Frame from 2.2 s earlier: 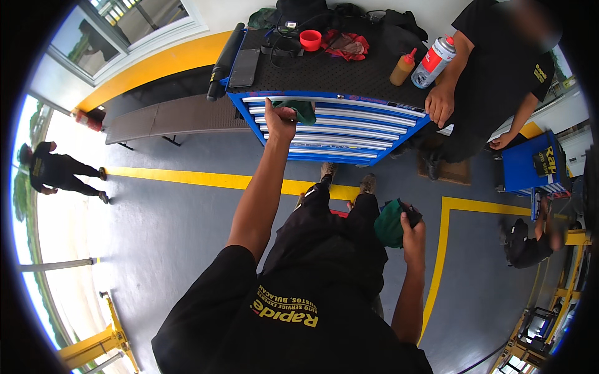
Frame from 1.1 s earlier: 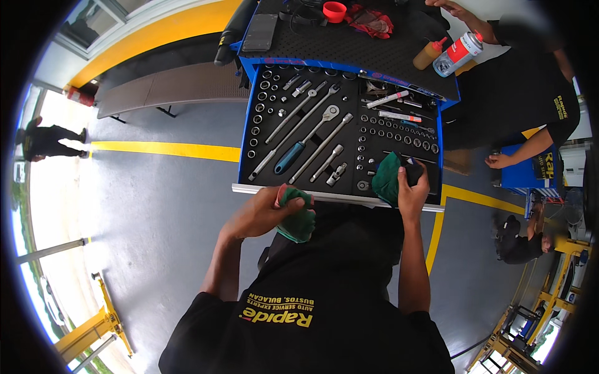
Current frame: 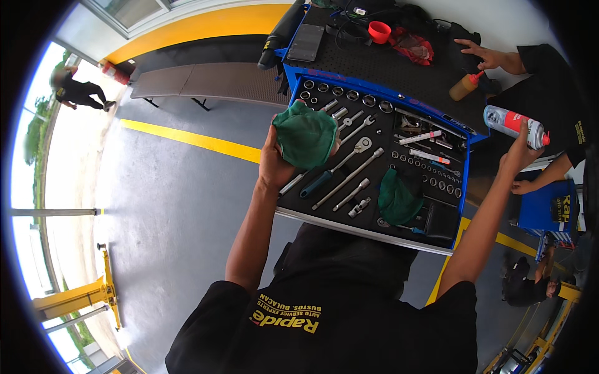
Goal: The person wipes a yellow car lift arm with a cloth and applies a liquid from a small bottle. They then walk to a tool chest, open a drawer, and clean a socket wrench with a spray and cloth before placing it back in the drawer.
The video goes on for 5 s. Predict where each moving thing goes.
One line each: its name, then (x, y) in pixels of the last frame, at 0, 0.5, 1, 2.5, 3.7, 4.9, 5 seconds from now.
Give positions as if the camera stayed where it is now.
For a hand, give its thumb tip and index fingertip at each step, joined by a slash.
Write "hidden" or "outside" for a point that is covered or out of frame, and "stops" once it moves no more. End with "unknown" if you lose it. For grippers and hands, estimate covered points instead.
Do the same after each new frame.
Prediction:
round green cloth with pink edge: (305, 136) (344, 150) (328, 152) stops
dark green, black and blue cloth: (400, 195) (400, 195) (405, 193) (365, 179) (361, 178) (350, 179) (351, 180)
spray can with red nozzle: (515, 126) (446, 233) (436, 250) (403, 221) (399, 229) (395, 222) (396, 222)
left hand: (270, 123)/(293, 112) (312, 127)/(330, 114) (398, 214)/(408, 198) (360, 152)/(390, 153) (350, 150)/(381, 147) (346, 155)/(377, 146) (344, 155)/(376, 147)
right hand: (521, 117)/(537, 129) (438, 214)/(465, 187) (428, 234)/(451, 207) (389, 224)/(402, 194) (392, 229)/(405, 200) (380, 230)/(395, 200) (381, 229)/(396, 199)

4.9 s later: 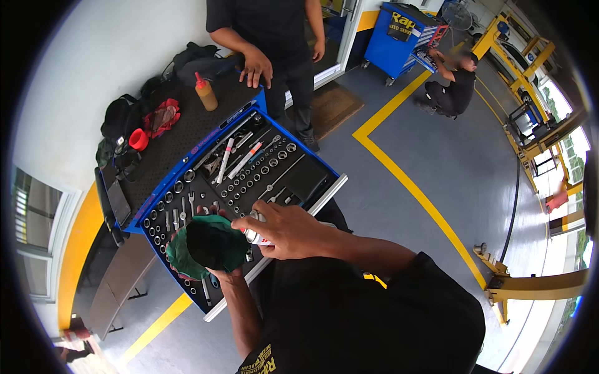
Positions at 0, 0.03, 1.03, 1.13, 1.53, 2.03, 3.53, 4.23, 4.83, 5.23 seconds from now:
round green cloth with pink edge: (184, 252) (184, 252) (184, 252) (184, 252) (184, 252) (184, 242) (257, 172) stops
dark green, black and blue cloth: (217, 243) (218, 243) (226, 229) (224, 230) (194, 260) (192, 278) (184, 286) (184, 246) (170, 220) (188, 224)
spray can with red nozzle: (262, 232) (262, 232) (268, 217) (255, 196) (184, 99) (181, 104) stops
ratchet wrench with teal handle: (195, 260) (195, 260) (195, 260) (195, 260) (195, 260) hidden (199, 257) (147, 274) (142, 297) (174, 277)
left hand: (194, 238)/(203, 208) (193, 240)/(203, 209) (205, 229)/(210, 212) (202, 230)/(207, 213) (172, 260)/(173, 236) (176, 281)/(169, 264) (162, 292)/(155, 263) (168, 248)/(154, 228) (132, 216)/(145, 185) (173, 216)/(161, 206)
right hand: (265, 247)/(236, 227) (264, 245)/(236, 226) (269, 232)/(244, 209) (246, 212)/(220, 181) (168, 98)/(176, 64) (201, 233)/(191, 223) (216, 229)/(214, 224) (223, 244)/(217, 235) (242, 268)/(253, 280) (252, 274)/(262, 272)

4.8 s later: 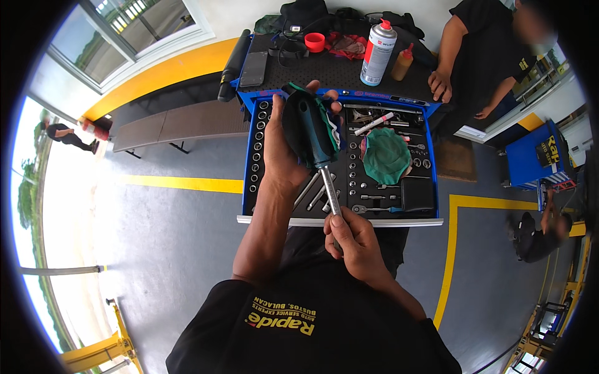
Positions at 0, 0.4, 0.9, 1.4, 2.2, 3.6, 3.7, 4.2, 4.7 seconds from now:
dark green, black and blue cloth: (307, 126) (320, 144) (332, 139) (294, 144) (276, 135) (312, 135) (295, 145) (311, 138) (309, 133)
ratchet wrench with teal handle: (323, 166) (329, 185) (338, 191) (339, 170) (309, 193) (337, 179) (333, 176) (325, 183) (323, 183)
left hand: (275, 92)/(312, 82) (316, 126)/(308, 108) (331, 149)/(291, 104) (261, 126)/(279, 92) (270, 116)/(313, 105) (280, 135)/(339, 115) (294, 156)/(327, 119) (299, 139)/(300, 114) (314, 124)/(307, 103)
right hand: (333, 217)/(327, 233) (326, 227)/(332, 232) (330, 231)/(334, 230) (340, 222)/(336, 239) (321, 241)/(324, 254) (333, 233)/(342, 225) (332, 229)/(340, 224) (326, 234)/(332, 232) (324, 239)/(332, 237)

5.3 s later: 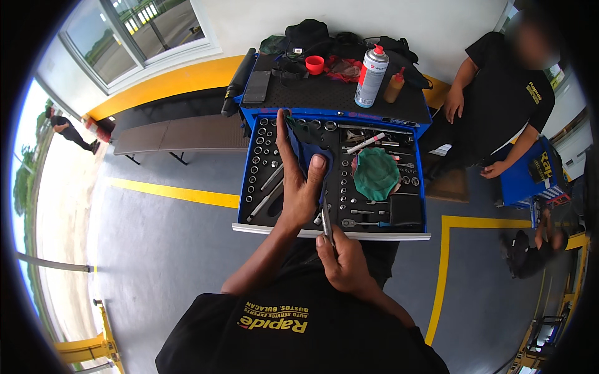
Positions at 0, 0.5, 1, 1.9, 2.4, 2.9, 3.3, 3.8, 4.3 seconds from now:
dark green, black and blue cloth: (311, 154) (300, 154) (338, 178) (341, 206) (337, 208) (354, 209) (349, 205) (371, 173) (364, 178)
ratchet wrench with teal handle: (324, 198) (318, 189) (334, 178) (333, 183) (335, 175) (357, 153) (347, 148) (367, 128) (367, 130)
left hand: (324, 151)/(286, 113) (284, 133)/(324, 127) (329, 157)/(354, 166) (345, 198)/(359, 204) (343, 208)/(360, 202) (356, 218)/(371, 206) (353, 210)/(362, 180) (376, 188)/(362, 149) (374, 194)/(374, 164)
right hand: (316, 240)/(321, 244) (316, 242)/(316, 249) (328, 228)/(325, 242) (333, 229)/(330, 225) (363, 225)/(376, 211) (360, 221)/(380, 210) (357, 220)/(375, 201) (363, 195)/(382, 182) (367, 212)/(396, 191)

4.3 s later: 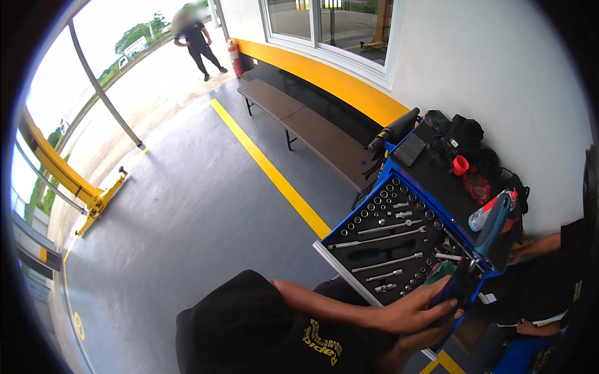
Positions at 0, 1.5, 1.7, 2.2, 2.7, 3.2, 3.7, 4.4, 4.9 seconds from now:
dark green, black and blue cloth: (455, 290) (413, 308) (421, 277) (439, 226) (439, 230) (437, 238) (422, 248) (415, 245) (405, 243)
ratchet wrench with teal handle: (475, 256) (437, 302) (426, 257) (431, 274) (417, 264) (419, 269) (405, 275) (395, 283) (382, 282)
left hand: (455, 305)/(466, 284) (416, 316)/(413, 305) (428, 275)/(426, 278) (438, 202)/(463, 207) (447, 219)/(442, 224) (442, 233)/(439, 243) (428, 242)/(427, 238) (416, 219)/(431, 231) (406, 224)/(412, 213)
right hand: (426, 312)/(455, 310) (453, 295)/(451, 284) (422, 301)/(430, 285) (400, 300)/(397, 307) (386, 291)/(389, 297) (403, 287)/(403, 293) (375, 303)/(375, 308) (362, 313)/(365, 316) (352, 315)/(354, 318)

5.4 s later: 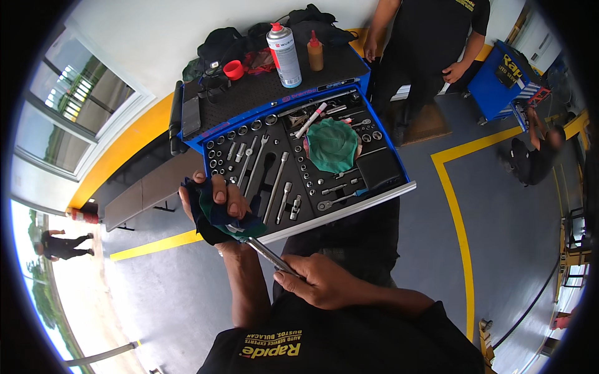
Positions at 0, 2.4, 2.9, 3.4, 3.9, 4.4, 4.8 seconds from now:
dark green, black and blue cloth: (220, 213) (203, 231) (217, 216) (273, 210) (231, 197) (247, 215) (279, 228)
ratchet wrench with teal handle: (247, 237) (223, 243) (239, 238) (263, 222) (259, 230) (263, 235) (270, 227)
left hand: (182, 188)/(199, 170) (171, 220)/(188, 211) (173, 203)/(188, 172) (245, 200)/(241, 171) (184, 187)/(218, 157) (207, 197)/(245, 185) (268, 216)/(281, 211)

